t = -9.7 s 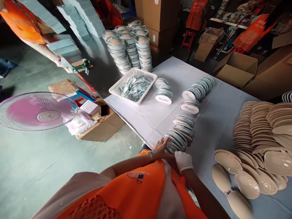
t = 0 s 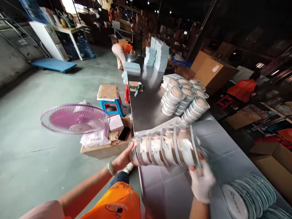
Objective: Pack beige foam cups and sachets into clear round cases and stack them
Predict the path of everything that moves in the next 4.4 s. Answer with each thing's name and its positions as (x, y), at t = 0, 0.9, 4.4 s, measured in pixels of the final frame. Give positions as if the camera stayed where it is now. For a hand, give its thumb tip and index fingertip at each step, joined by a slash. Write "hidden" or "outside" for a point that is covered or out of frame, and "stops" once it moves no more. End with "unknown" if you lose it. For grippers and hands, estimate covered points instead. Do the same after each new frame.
stack of filled clear cases: (164, 147) (161, 100) (165, 99)
left hand: (135, 143)/(143, 144) (162, 109)/(153, 104) (185, 207)/(196, 193)

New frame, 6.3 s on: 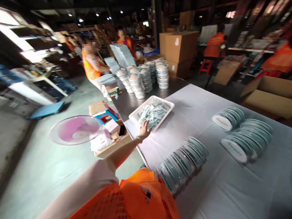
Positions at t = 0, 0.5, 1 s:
pale printed sachet: hidden (145, 112) (182, 172)
left hand: (154, 127)/(150, 120) (147, 116)/(144, 118) (180, 163)/(178, 153)

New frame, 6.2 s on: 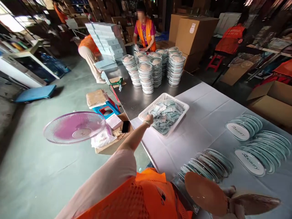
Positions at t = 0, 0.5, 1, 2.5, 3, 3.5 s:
beige foam cup pair: (224, 198) (214, 207) (203, 217) outside outside (245, 217)
pale printed sachet: (154, 114) (204, 180) hidden hidden hidden hidden
clear round case: hidden hidden hidden (211, 178) (191, 150) (199, 168)
left hand: (154, 119)/(152, 119) (197, 163)/(193, 160) unknown

